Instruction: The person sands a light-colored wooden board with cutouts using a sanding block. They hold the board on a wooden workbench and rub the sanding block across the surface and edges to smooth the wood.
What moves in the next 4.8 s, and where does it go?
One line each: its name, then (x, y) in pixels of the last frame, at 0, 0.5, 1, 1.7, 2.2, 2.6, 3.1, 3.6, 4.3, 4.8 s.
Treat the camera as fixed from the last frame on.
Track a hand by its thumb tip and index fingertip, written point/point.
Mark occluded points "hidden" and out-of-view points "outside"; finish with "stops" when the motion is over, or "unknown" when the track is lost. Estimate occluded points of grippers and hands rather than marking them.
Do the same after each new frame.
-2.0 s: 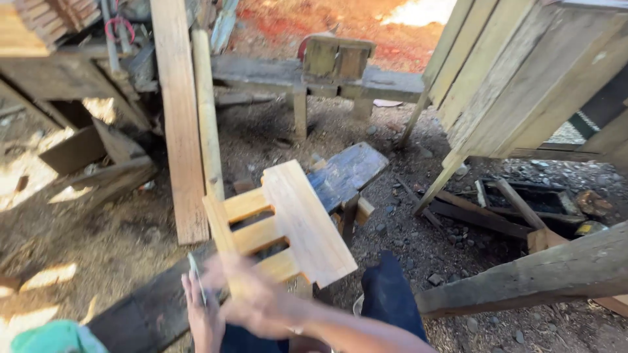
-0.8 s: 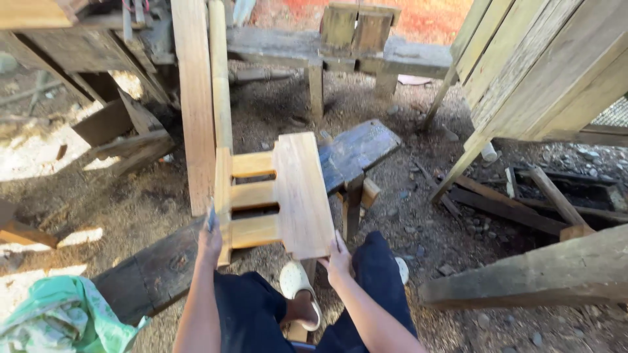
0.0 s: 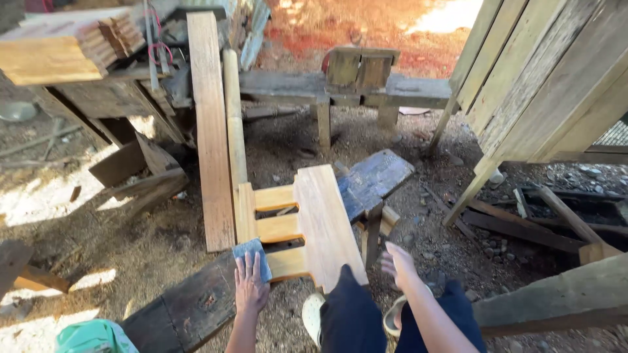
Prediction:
light wooden board with cutouts: (302, 226) (309, 227) (312, 215) (311, 243) (314, 247) (312, 256) (314, 257) (318, 256) (314, 257) (319, 253)
blue-gray sanding block: (251, 260) (258, 266) (260, 257) (253, 268) (256, 265) (251, 267) (243, 285) (248, 287) (244, 287) (246, 297)
left hand: (263, 283)/(256, 252) (278, 285)/(267, 257) (279, 258)/(270, 242) (273, 281)/(261, 259) (274, 268)/(257, 251) (270, 270)/(256, 250) (260, 288)/(253, 266) (265, 288)/(252, 269) (261, 286)/(254, 265) (269, 303)/(256, 276)
right hand: (388, 245)/(386, 243) (359, 265)/(366, 264) unknown

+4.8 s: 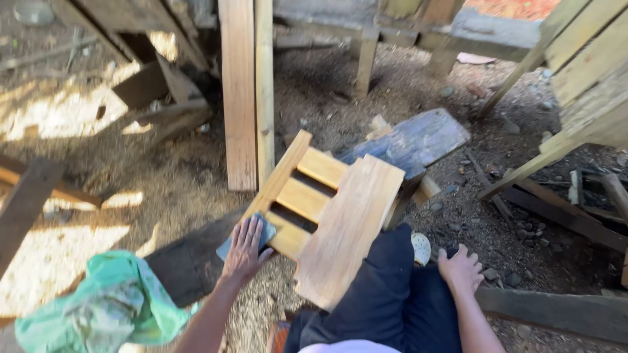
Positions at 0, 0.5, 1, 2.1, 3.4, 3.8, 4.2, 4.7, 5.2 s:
blue-gray sanding block: (246, 239) (243, 240) (240, 233) (235, 237) (241, 226) (298, 135) (258, 194) (246, 201) (299, 136)
left hand: (269, 247)/(258, 219) (259, 243)/(258, 218) (259, 234)/(256, 212) (249, 240)/(255, 217) (258, 225)/(256, 205) (314, 135)/(310, 119) (273, 198)/(274, 178) (262, 207)/(259, 184) (312, 138)/(307, 122)
right hand: (441, 251)/(465, 245) (413, 232)/(426, 214) (317, 227)/(346, 181) (316, 225)/(346, 179) (315, 226)/(345, 180) (318, 224)/(347, 177) (316, 223)/(344, 178) stops

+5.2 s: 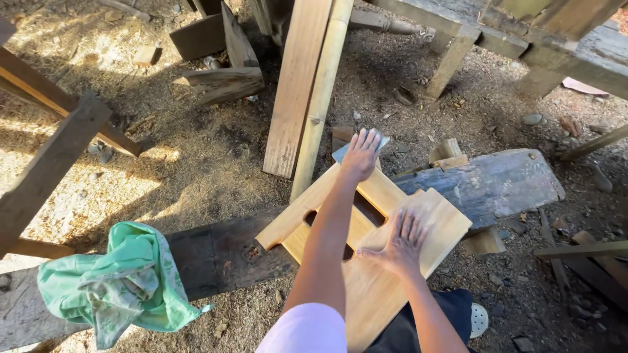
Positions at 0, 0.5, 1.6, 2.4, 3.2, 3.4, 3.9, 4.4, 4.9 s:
light wooden board with cutouts: (369, 235) (362, 236) (362, 238) (367, 241) (365, 244) (366, 236) (368, 239) (357, 227) (354, 231)
blue-gray sanding block: (360, 147) (245, 249) (277, 240) (316, 199) (356, 148) (356, 148) (265, 263) (274, 248) (297, 198)
left hand: (374, 153)/(374, 134) (262, 255)/(265, 232) (288, 247)/(298, 223) (330, 206)/(338, 185) (375, 152)/(377, 134) (373, 153)/(376, 134) (276, 256)/(274, 241) (282, 252)/(273, 233) (300, 210)/(298, 199)
right hand: (358, 253)/(403, 208) (354, 252)/(399, 206) (356, 255)/(402, 210) (356, 255)/(400, 210) (358, 257)/(403, 213) (360, 252)/(405, 208) (372, 257)/(412, 220) (404, 248)/(402, 249) (381, 274)/(378, 272)

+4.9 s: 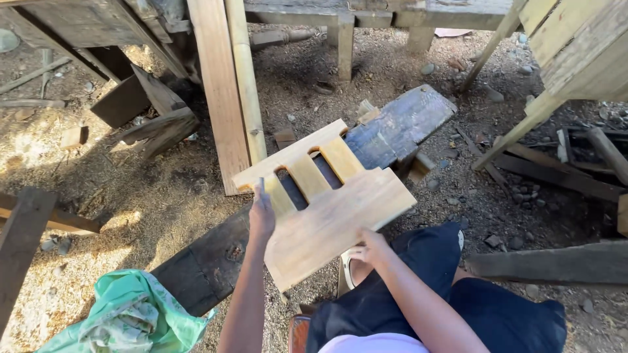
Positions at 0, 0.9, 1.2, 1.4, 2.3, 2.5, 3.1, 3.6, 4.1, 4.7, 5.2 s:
blue-gray sanding block: (261, 188) (257, 184) (290, 226) (276, 197) (276, 215) (272, 207) (274, 204) (278, 216) (276, 223) (271, 230) (265, 239)
left hand: (267, 196)/(263, 189) (267, 185)/(267, 165) (292, 227)/(298, 203) (284, 198)/(288, 180) (292, 207)/(293, 191) (287, 206)/(291, 189) (288, 207)/(295, 188) (291, 214)/(296, 195) (289, 214)/(291, 196) (279, 225)/(287, 201) (275, 227)/(273, 207)
right hand: (359, 227)/(358, 229) (358, 217)/(355, 224) (359, 216)/(356, 223) (357, 217)/(356, 222) (352, 209)/(353, 216) (353, 211)/(352, 218) (354, 212)/(352, 219) (354, 210)/(351, 217) (353, 209)/(351, 216) stops

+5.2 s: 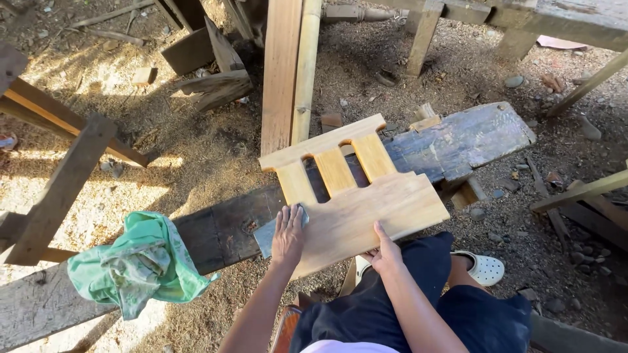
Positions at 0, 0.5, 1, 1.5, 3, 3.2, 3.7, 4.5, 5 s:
blue-gray sanding block: (280, 231) (278, 225) (276, 216) (277, 209) (282, 198) (284, 171) (284, 172) (284, 216) (281, 181)
left hand: (293, 222)/(296, 202) (290, 216)/(287, 193) (288, 206)/(280, 186) (286, 196)/(279, 180) (299, 194)/(306, 176) (301, 176)/(307, 161) (296, 170)/(306, 153) (293, 210)/(301, 189) (300, 184)/(305, 169)
right hand: (376, 223)/(372, 227) (375, 224)/(373, 229) (373, 222)/(373, 228) (374, 223)/(373, 229) (375, 220)/(373, 225) (375, 220)/(373, 225) (376, 218)/(374, 225) (375, 220)/(374, 223) (388, 216)/(387, 217)

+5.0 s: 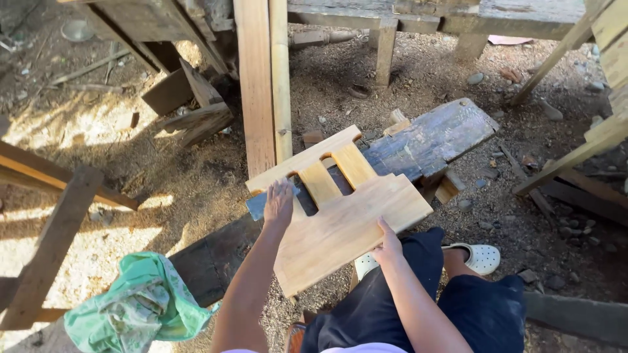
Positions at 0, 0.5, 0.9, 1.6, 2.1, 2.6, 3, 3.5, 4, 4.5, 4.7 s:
light wooden board with cutouts: (332, 202) (329, 204) (314, 213) (312, 216) (313, 216) (313, 212) stops
blue-gray sanding block: (271, 200) (267, 187) (274, 240) (285, 230) (281, 224) (277, 216) (275, 208) (277, 215) (278, 220) (283, 226) (275, 208)
left hand: (289, 200)/(292, 185) (283, 197)/(287, 183) (289, 232)/(295, 215) (298, 223)/(294, 203) (295, 209)/(286, 196) (292, 202)/(283, 191) (290, 195)/(279, 185) (294, 203)/(281, 189) (295, 209)/(284, 194) (298, 213)/(287, 197) (290, 196)/(278, 184)
right hand: (379, 218)/(378, 219) (371, 226)/(372, 226) (355, 236)/(356, 235) (351, 237)/(356, 239) (353, 238)/(356, 238) (353, 236)/(357, 237) stops

